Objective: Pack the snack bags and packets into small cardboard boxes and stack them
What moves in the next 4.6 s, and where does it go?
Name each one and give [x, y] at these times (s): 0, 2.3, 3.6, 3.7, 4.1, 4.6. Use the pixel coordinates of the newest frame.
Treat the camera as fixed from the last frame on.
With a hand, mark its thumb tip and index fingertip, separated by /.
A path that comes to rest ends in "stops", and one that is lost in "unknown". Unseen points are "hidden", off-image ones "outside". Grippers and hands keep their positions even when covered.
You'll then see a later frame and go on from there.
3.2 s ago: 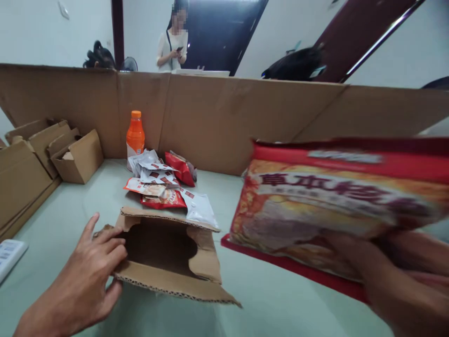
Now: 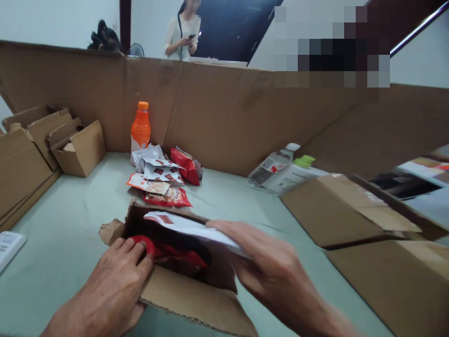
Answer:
small cardboard box: [184, 271] [182, 271] [185, 254] [183, 250] [180, 246] [195, 255]
second white packet with brown squares: [157, 164] [182, 238] [178, 238] hidden hidden hidden
left hand: [133, 290]/[153, 261] [137, 289]/[150, 266] [140, 243]/[145, 219] [141, 241]/[142, 214] [140, 234]/[152, 224] [155, 244]/[163, 224]
right hand: [223, 243]/[203, 236] [209, 247]/[199, 251] [206, 230]/[193, 228] [204, 231]/[193, 239] [207, 287]/[193, 236] [226, 312]/[211, 248]

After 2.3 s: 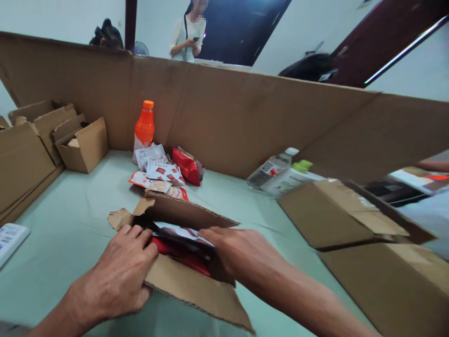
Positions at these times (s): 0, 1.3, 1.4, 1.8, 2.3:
small cardboard box: [184, 265] [187, 248] [186, 244] [182, 242] [196, 250]
left hand: [140, 281]/[152, 260] [144, 238]/[149, 214] [145, 235]/[147, 210] [144, 229]/[155, 220] [158, 239]/[166, 220]
right hand: [210, 243]/[200, 247] [208, 227]/[195, 225] [206, 227]/[195, 235] [207, 280]/[194, 232] [225, 305]/[212, 245]

